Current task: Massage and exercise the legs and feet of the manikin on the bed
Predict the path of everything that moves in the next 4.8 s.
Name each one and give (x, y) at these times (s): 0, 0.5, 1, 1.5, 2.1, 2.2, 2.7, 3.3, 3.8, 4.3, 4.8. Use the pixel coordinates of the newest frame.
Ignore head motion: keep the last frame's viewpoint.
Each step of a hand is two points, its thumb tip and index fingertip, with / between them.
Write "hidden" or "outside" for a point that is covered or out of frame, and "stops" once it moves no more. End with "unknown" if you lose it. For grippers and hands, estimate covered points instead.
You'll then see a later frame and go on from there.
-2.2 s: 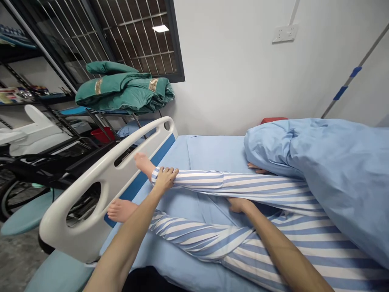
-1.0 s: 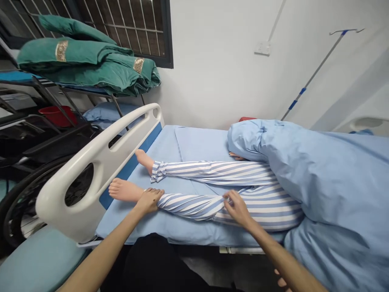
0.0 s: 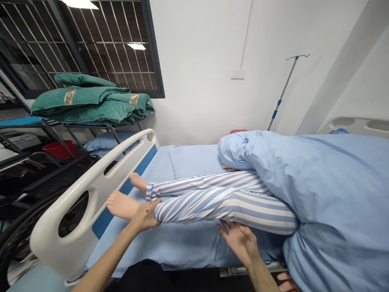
manikin's left leg in striped pajamas: (207, 204) (215, 198) (198, 210) (194, 215) (200, 205) (205, 204) (213, 199) (195, 211) (194, 213) (202, 204) (204, 201)
left hand: (159, 218)/(162, 210) (174, 219)/(176, 211) (149, 211)/(154, 202) (138, 210)/(148, 201) (156, 214)/(159, 208) (164, 219)/(168, 210) (177, 221)/(180, 213) (142, 212)/(151, 201) (138, 209)/(148, 199) unknown
right hand: (237, 227)/(225, 208) (250, 217)/(243, 208) (237, 228)/(235, 221) (226, 238)/(225, 230) (245, 223)/(238, 220) (250, 219)/(241, 215) (253, 211)/(246, 207) (233, 232)/(233, 225) (228, 235)/(227, 230) (239, 219)/(231, 214) (228, 208)/(227, 197)

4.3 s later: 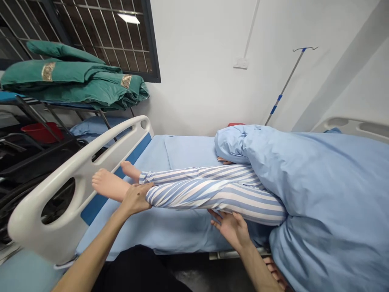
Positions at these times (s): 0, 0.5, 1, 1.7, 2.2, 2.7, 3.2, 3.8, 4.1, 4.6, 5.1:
manikin's left leg in striped pajamas: (196, 195) (199, 193) (197, 196) (189, 206) (189, 214) (188, 216) (187, 213) (189, 213) (189, 214) (193, 213) (198, 215)
right hand: (233, 211)/(225, 206) (223, 201)/(222, 191) (227, 196)/(226, 192) (212, 205)/(211, 210) (207, 218)/(205, 210) (210, 221)/(210, 207) (203, 208)/(202, 208) (201, 205)/(199, 203) (201, 222)/(200, 203) (158, 223)/(161, 203) (146, 221)/(145, 200)

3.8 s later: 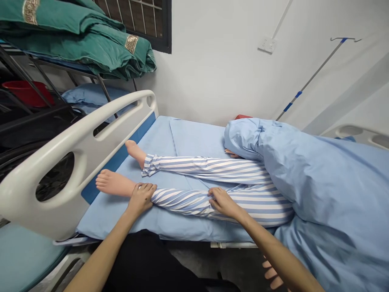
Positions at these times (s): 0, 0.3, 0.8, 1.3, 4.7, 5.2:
manikin's left leg in striped pajamas: (194, 203) (194, 204) (199, 204) (203, 205) (188, 211) (188, 211)
left hand: (148, 197)/(157, 190) (148, 198)/(156, 190) (152, 203)/(163, 185) (152, 199)/(158, 192) unknown
right hand: (212, 198)/(209, 195) (209, 214)/(209, 195) (167, 212)/(169, 191) (151, 207)/(150, 185) (149, 169)/(151, 163) unknown

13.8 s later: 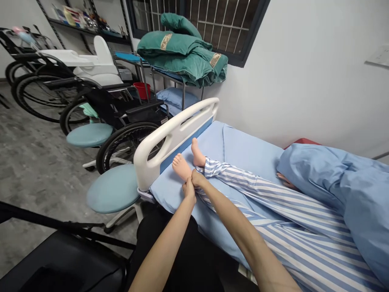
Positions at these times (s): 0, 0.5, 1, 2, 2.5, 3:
manikin's left leg in striped pajamas: (246, 217) (249, 223) (247, 221) (229, 220) stops
right hand: (190, 181)/(193, 176) (190, 179)/(192, 176) (193, 178)/(193, 175) (194, 167)/(197, 160) (189, 152)/(191, 145) (193, 154)/(197, 152)

